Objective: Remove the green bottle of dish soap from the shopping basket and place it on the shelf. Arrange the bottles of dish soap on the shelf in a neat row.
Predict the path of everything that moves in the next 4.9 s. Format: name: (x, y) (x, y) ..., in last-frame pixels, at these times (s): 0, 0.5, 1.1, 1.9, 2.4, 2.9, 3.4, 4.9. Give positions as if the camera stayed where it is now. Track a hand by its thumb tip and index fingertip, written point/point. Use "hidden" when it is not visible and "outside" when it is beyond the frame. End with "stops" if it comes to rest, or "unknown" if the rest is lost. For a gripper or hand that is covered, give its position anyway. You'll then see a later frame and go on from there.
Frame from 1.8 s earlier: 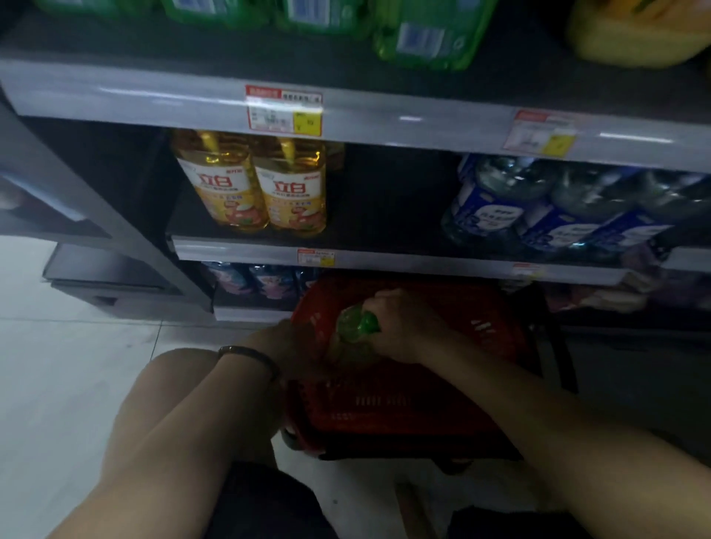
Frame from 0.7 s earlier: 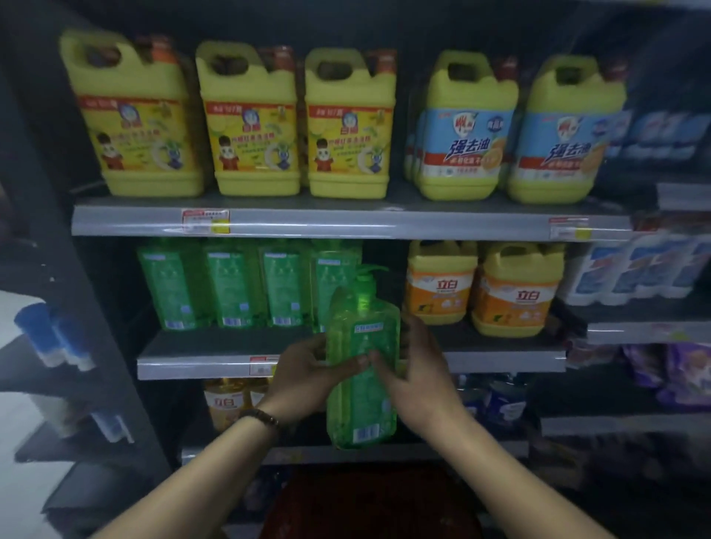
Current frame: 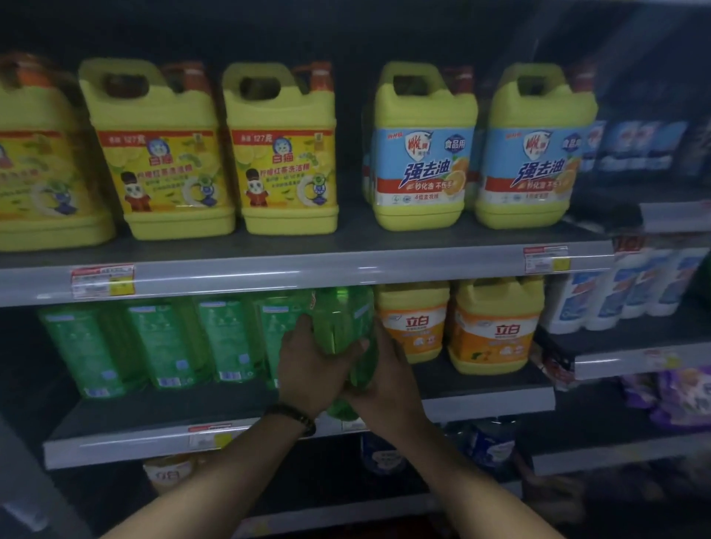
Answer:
left hand: (368, 341)/(335, 326) (336, 375)/(339, 348) (383, 270)/(387, 270) (425, 175)/(388, 135) (399, 168)/(402, 155) (410, 197)/(382, 157) (406, 197)/(401, 132) (518, 232)/(518, 182)
right hand: (331, 386)/(372, 316) (328, 372)/(359, 323) (448, 228)/(448, 226) (423, 178)/(462, 153) (395, 196)/(457, 147) (435, 190)/(473, 150) (434, 196)/(451, 163) (555, 178)/(564, 163)

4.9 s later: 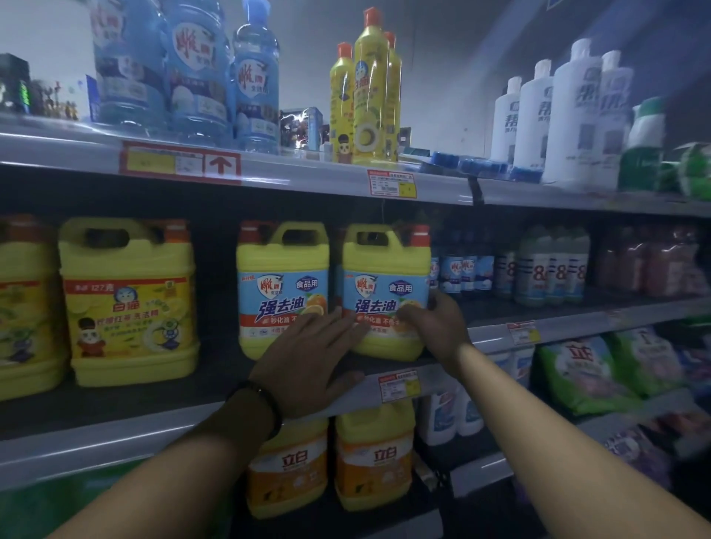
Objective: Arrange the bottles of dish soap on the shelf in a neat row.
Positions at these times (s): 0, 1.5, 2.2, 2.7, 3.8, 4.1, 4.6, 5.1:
yellow jug with cartoon label: (131, 302) (131, 302) (131, 302) (131, 302) (110, 312) (96, 316) (129, 305) (148, 299)
left hand: (364, 370)/(364, 319) (294, 331)/(256, 278) (299, 332)/(271, 277) (177, 363)/(174, 340) (76, 384)/(59, 301) (93, 376)/(82, 320) (86, 366)/(66, 302) (95, 363)/(92, 330)
right hand: (398, 312)/(405, 297) (357, 321)/(414, 290) (353, 319)/(415, 287) (279, 318)/(290, 307) (161, 333)/(155, 320) (141, 347)/(120, 319) (92, 355)/(193, 283) (130, 349)/(210, 312)

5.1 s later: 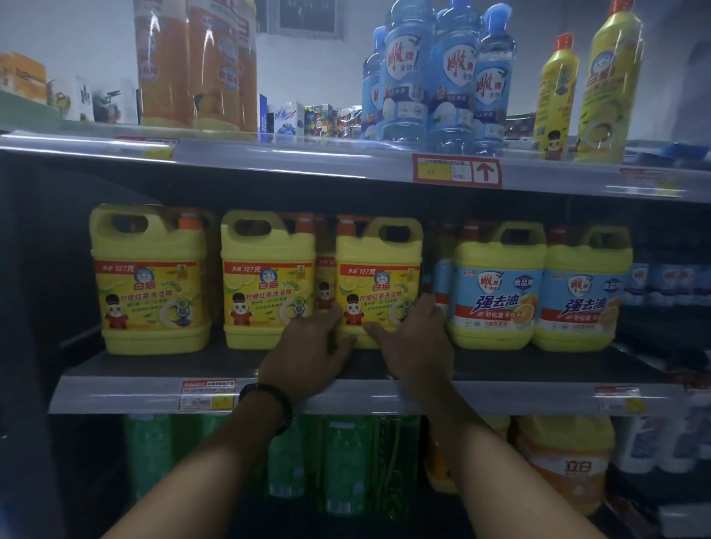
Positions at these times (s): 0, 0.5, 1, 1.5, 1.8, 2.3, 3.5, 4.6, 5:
yellow jug with cartoon label: (150, 281) (150, 281) (150, 281) (150, 281) (150, 281) (150, 281) (150, 281) (154, 281) (124, 283)
left hand: (354, 331)/(343, 304) (327, 328)/(332, 322) (239, 320)/(234, 298) (243, 321)/(232, 283) (250, 320)/(237, 297) (268, 334)/(250, 301) (235, 323)/(246, 307) (121, 321)/(120, 301) (79, 351)/(98, 299)
right hand: (365, 323)/(419, 300) (383, 311)/(416, 304) (273, 302)/(307, 280) (276, 298)/(315, 278) (310, 299)/(302, 311) (275, 312)/(269, 292) (273, 327)/(274, 293) (145, 349)/(192, 279) (60, 344)/(122, 293)

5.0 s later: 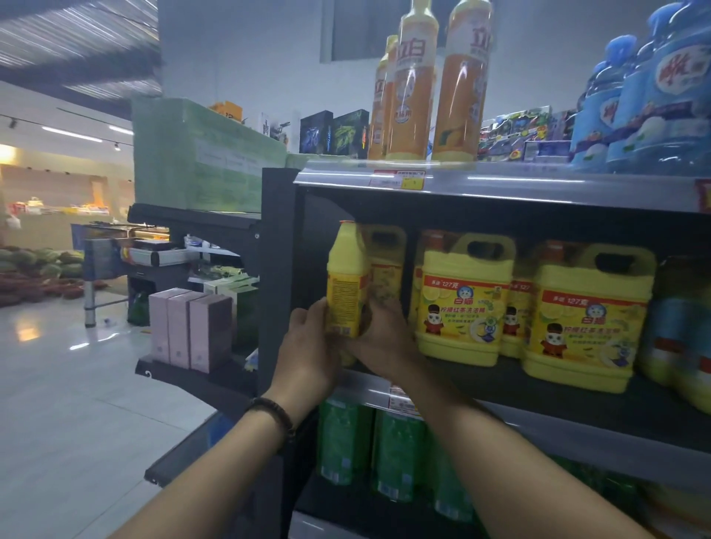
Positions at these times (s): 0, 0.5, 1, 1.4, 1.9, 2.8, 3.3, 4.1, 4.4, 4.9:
yellow jug with cartoon label: (587, 318) (587, 318) (587, 318) (588, 317) (579, 317) (532, 309) (526, 306) (497, 290) stops
yellow jug with cartoon label: (465, 300) (465, 300) (465, 300) (465, 300) (465, 300) (439, 296) (429, 294) stops
yellow jug with cartoon label: (349, 289) (355, 284) (363, 281) (364, 280) (371, 284) (368, 284) (369, 286) hidden hidden hidden
left hand: (326, 342)/(337, 301) (341, 354)/(350, 307) (363, 342)/(373, 301) (385, 308)/(336, 269) (423, 316)/(364, 283) (419, 323)/(366, 283) (438, 352)/(423, 322) outside outside outside
right hand: (314, 334)/(343, 296) (366, 325)/(386, 294) (374, 316)/(385, 288) (505, 322)/(536, 299) (557, 343)/(643, 310) (510, 333)/(592, 302) (576, 354)/(592, 332) outside outside outside

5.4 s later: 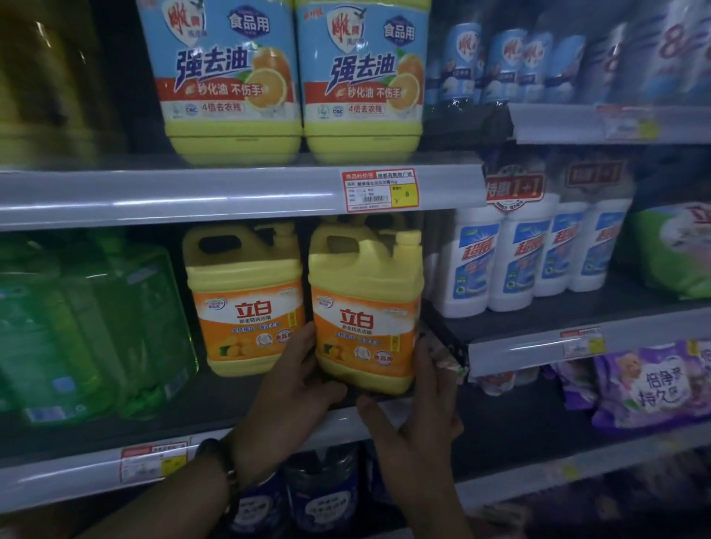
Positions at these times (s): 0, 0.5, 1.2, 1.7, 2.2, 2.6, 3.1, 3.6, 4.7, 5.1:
yellow jug with orange label: (366, 309) (356, 318) (376, 302) (379, 290) (382, 287) (392, 289) stops
yellow jug with orange label: (247, 300) (247, 300) (247, 300) (247, 300) (247, 300) (252, 295) (256, 296) (257, 305) (273, 298) (286, 295)
left hand: (337, 386)/(338, 319) (378, 369)/(350, 316) (356, 336)/(345, 305) (338, 321)/(327, 336) (256, 369)/(256, 348) (260, 358)/(213, 305) (234, 348)/(214, 299) (229, 384)/(217, 327) (253, 370)/(229, 318) (265, 366)/(246, 317)
right hand: (361, 399)/(415, 331) (367, 412)/(380, 347) (365, 411)/(364, 355) (354, 375)/(359, 337) (344, 369)/(353, 342) (262, 368)/(282, 323) (250, 378)/(284, 321) (215, 382)/(289, 321) (283, 370)/(304, 325) (281, 367)/(307, 326)

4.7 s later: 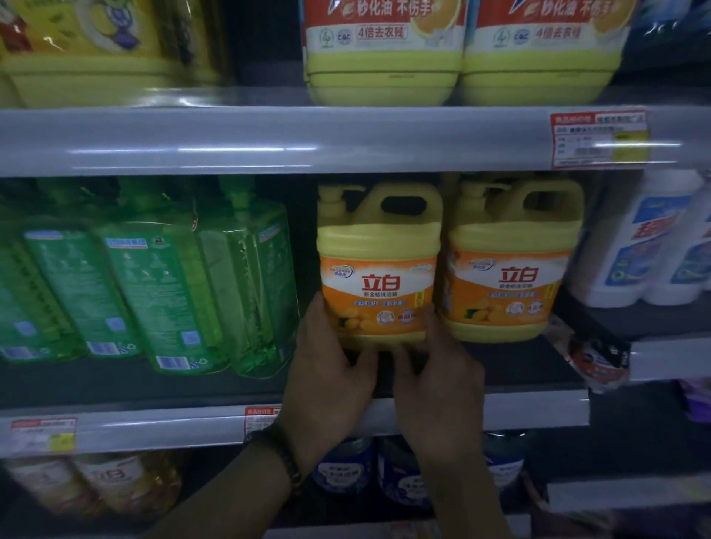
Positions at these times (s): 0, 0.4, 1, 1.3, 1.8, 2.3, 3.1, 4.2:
yellow jug with orange label: (379, 267) (392, 264) (399, 279) (399, 279) (399, 279) (399, 279) hidden hidden
left hand: (372, 343)/(349, 285) (385, 341)/(365, 287) (287, 379)/(305, 341) (62, 453)/(114, 400) outside outside outside outside
right hand: (397, 346)/(422, 300) (396, 343)/(422, 301) (376, 391)/(392, 347) (244, 413)/(269, 351) outside outside outside outside

